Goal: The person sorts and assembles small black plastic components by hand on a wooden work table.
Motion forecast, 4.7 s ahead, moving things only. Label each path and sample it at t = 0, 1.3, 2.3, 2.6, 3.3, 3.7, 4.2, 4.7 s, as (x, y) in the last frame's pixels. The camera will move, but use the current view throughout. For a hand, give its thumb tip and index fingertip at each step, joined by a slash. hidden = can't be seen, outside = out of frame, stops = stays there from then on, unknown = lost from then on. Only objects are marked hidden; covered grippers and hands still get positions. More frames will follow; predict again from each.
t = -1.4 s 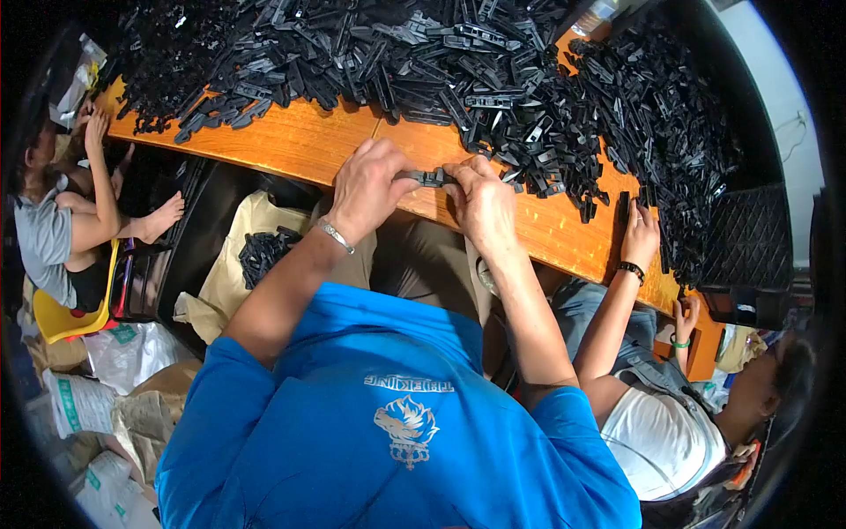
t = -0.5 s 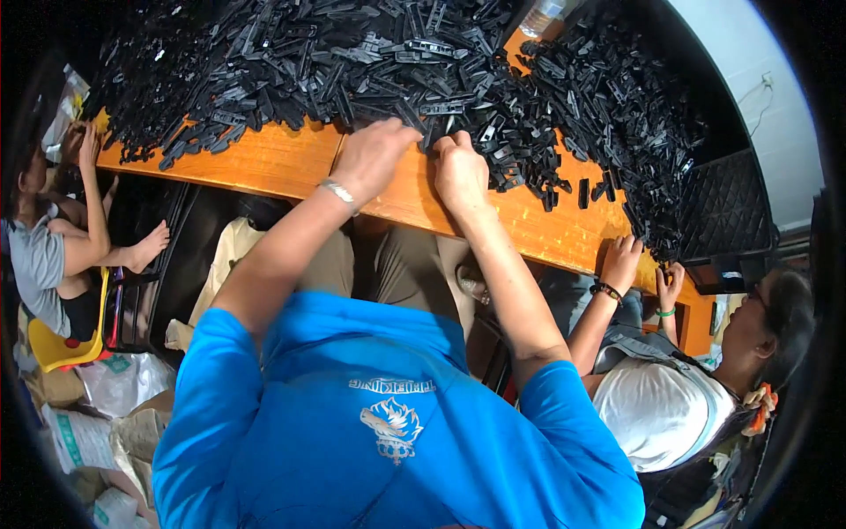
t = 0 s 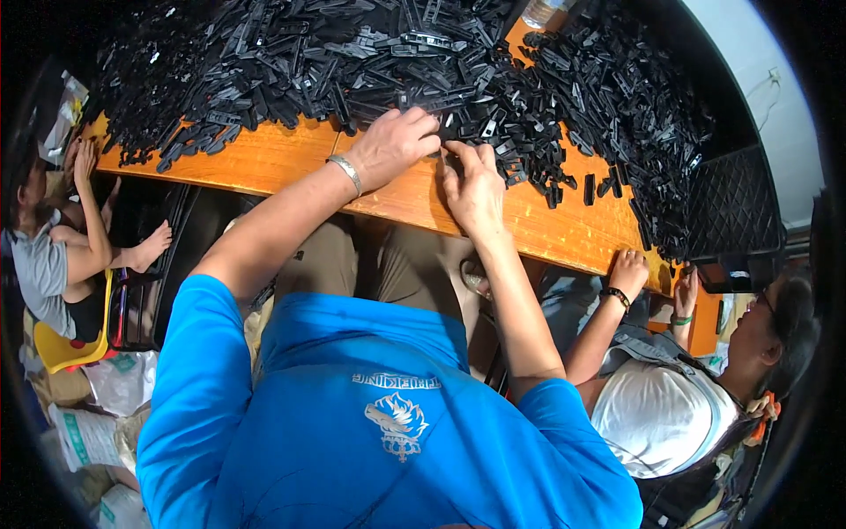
small black plastic clip piece: (447, 153) (415, 182) hidden hidden hidden hidden hidden hidden
long black plastic clip body: hidden (414, 136) (414, 136) (405, 144) (383, 166) (374, 171) (355, 181) (337, 181)
small black plastic clip piece: hidden (431, 148) (434, 148) (424, 152) (424, 167) (429, 152) (389, 174) (351, 178)
left hand: (423, 152)/(424, 148) (378, 189)/(375, 170) (341, 165)/(360, 138) (412, 139)/(416, 137) (380, 168)/(389, 140) (374, 184)/(375, 154) (354, 189)/(350, 175) (338, 189)/(331, 180)
right hand: (448, 166)/(453, 145) (419, 194)/(422, 178) (443, 154)/(435, 141) (434, 166)/(434, 147) (417, 177)/(431, 159) (427, 160)/(437, 145) (387, 184)/(389, 164) (352, 185)/(350, 172)

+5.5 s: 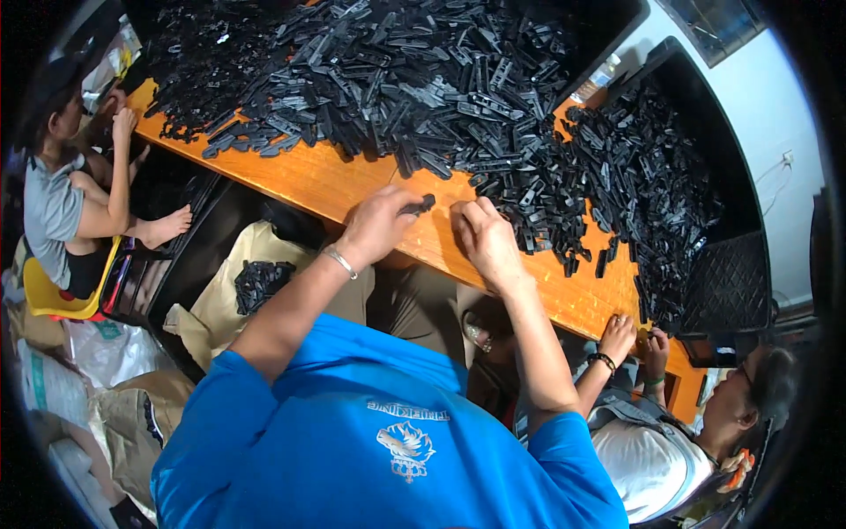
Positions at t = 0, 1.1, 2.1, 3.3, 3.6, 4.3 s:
long black plastic clip body: hidden hidden hidden (412, 207) (406, 219) (350, 237)
small black plastic clip piece: hidden hidden (477, 215) (452, 215) (433, 218) (365, 242)
left hand: (411, 222)/(416, 204) (404, 213)/(404, 201) (399, 173)/(410, 161) (396, 215)/(392, 203) (396, 224)/(398, 213) (328, 237)/(336, 221)
right hand: (463, 225)/(456, 210) (436, 216)/(440, 203) (482, 224)/(480, 210) (450, 226)/(456, 211) (434, 226)/(435, 211) (416, 249)/(418, 240)

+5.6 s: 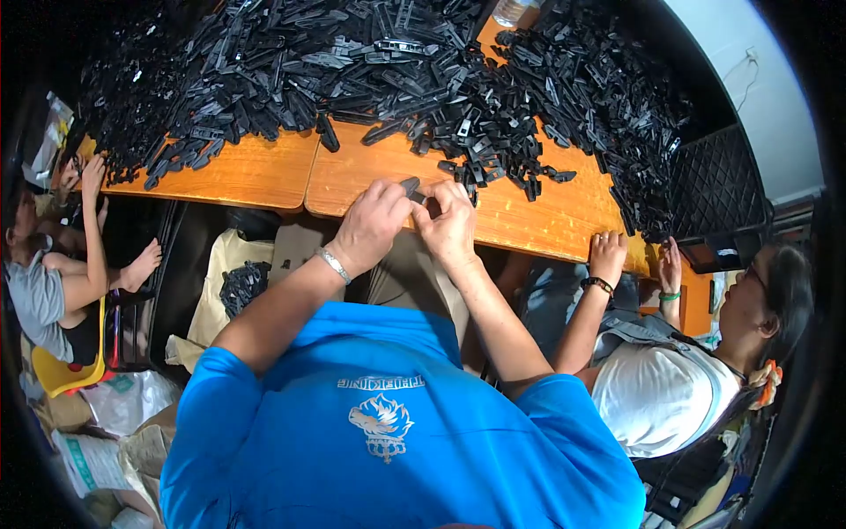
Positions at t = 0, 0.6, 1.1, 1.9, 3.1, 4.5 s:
long black plastic clip body: (408, 186) (387, 184) (370, 183) (294, 217) hidden hidden
small black plastic clip piece: (428, 202) (439, 196) (399, 179) (310, 218) hidden hidden
left hand: (397, 213)/(402, 206) (402, 188)/(412, 180) (362, 191)/(358, 176) (278, 228)/(278, 210) (350, 181)/(344, 162) (322, 156)/(321, 142)
right hand: (413, 208)/(424, 195) (437, 206)/(445, 195) (400, 189)/(404, 172) (372, 196)/(371, 182) (422, 176)/(420, 163) (400, 178)/(407, 159)

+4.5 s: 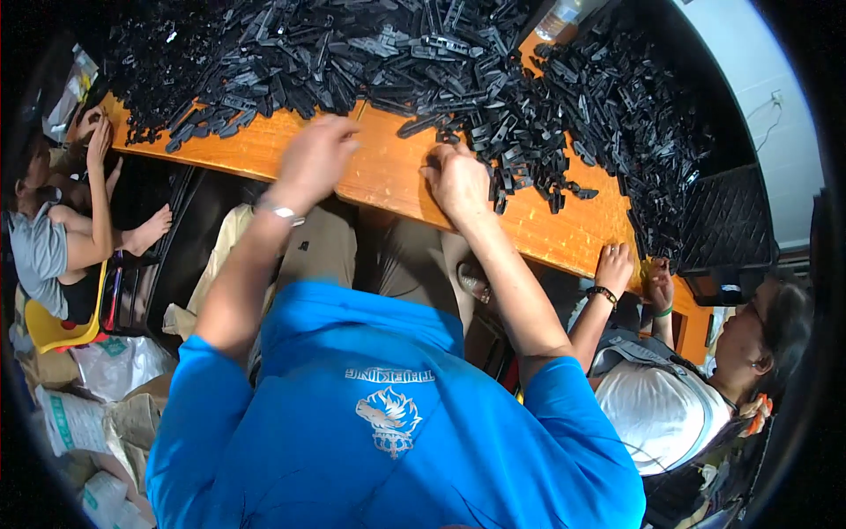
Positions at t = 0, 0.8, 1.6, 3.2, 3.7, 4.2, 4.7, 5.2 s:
long black plastic clip body: (418, 127) (392, 158) (292, 202) hidden hidden hidden hidden hidden
small black plastic clip piece: (434, 161) (429, 169) (303, 209) hidden hidden hidden hidden hidden
long black plastic clip body: hidden hidden hidden (378, 162) (291, 203) hidden hidden hidden
small black plastic clip piece: hidden hidden hidden (406, 159) (302, 208) hidden hidden hidden
long black plastic clip body: hidden hidden hidden (376, 119) (376, 119) (385, 129) (395, 158) (395, 157)
small black plastic clip piece: hidden hidden hidden hidden hidden hidden (428, 164) (410, 186)
left hand: (352, 142)/(353, 127) (383, 166)/(379, 152) (279, 196)/(284, 182) (369, 168)/(366, 158) (283, 191)/(291, 175) (380, 134)/(382, 120) (383, 167)/(387, 157) (397, 182)/(392, 175)
right hand: (426, 173)/(435, 155) (433, 180)/(435, 164) (348, 201)/(347, 185) (402, 171)/(404, 154) (392, 163)/(392, 150) (444, 140)/(435, 128) (431, 174)/(418, 157) (409, 193)/(413, 177)

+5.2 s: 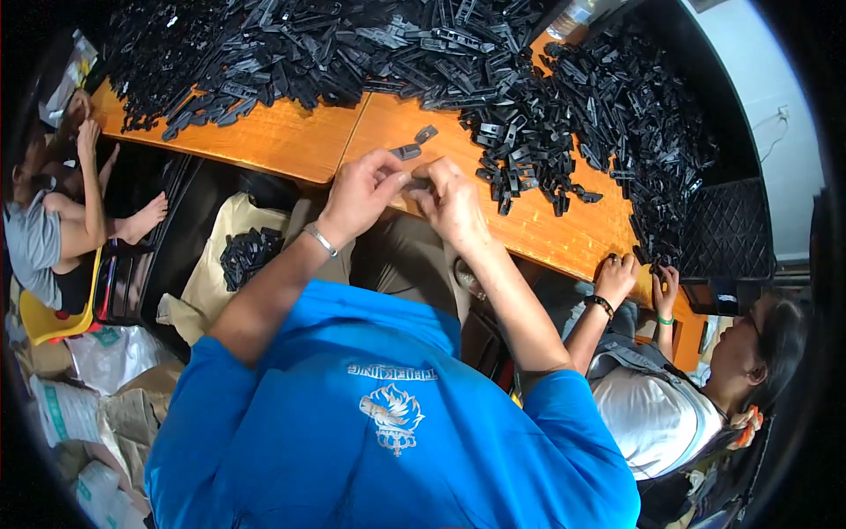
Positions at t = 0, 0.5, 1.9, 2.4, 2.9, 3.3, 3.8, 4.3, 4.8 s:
small black plastic clip piece: (418, 184) (424, 151) hidden hidden hidden hidden hidden hidden hidden
long black plastic clip body: hidden hidden (365, 134) (405, 175) (400, 191) (387, 161) (371, 166) (333, 173) hidden
small black plastic clip piece: (426, 134) (426, 134) (432, 140) (431, 169) (436, 167) (435, 168) (401, 164) (352, 174) hidden
left hand: (404, 179)/(399, 172) (382, 161)/(378, 151) (359, 128)/(367, 121) (376, 162)/(379, 152) (392, 184)/(408, 173) (379, 169)/(384, 148) (361, 170)/(357, 156) (322, 180)/(315, 169) (260, 177)/(254, 161)
right hand: (416, 191)/(421, 175) (430, 157)/(424, 142) (418, 149)/(427, 137) (424, 174)/(436, 163) (429, 174)/(441, 163) (435, 178)/(443, 166) (398, 177)/(403, 159) (386, 184)/(389, 171) (491, 189)/(507, 165)

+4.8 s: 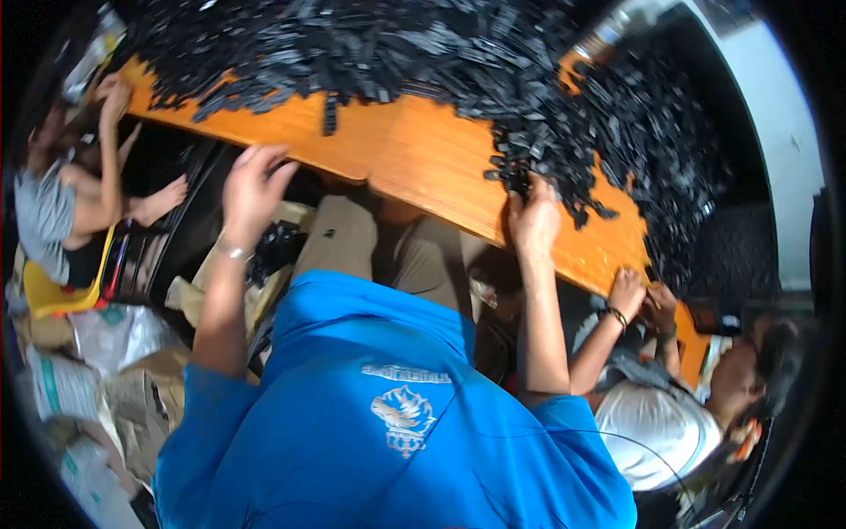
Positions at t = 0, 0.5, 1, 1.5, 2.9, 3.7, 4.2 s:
long black plastic clip body: (330, 114) (329, 104) (330, 123) (344, 122) (354, 138) hidden hidden
small black plastic clip piece: hidden (483, 159) hidden hidden (373, 137) hidden hidden
small black plastic clip piece: hidden hidden hidden hidden (459, 156) (443, 156) (426, 167)
left hand: (287, 169)/(282, 152) (342, 112)/(323, 93) (332, 135)/(322, 129) (341, 161)/(354, 133) (357, 150)/(351, 139) (312, 94)/(321, 75) (329, 98)/(328, 84)
right hand: (515, 195)/(532, 172) (482, 167)/(486, 151) (404, 158)/(408, 151) (407, 161)/(403, 148) (378, 149)/(374, 132) (461, 160)/(461, 145) (432, 177)/(431, 159)

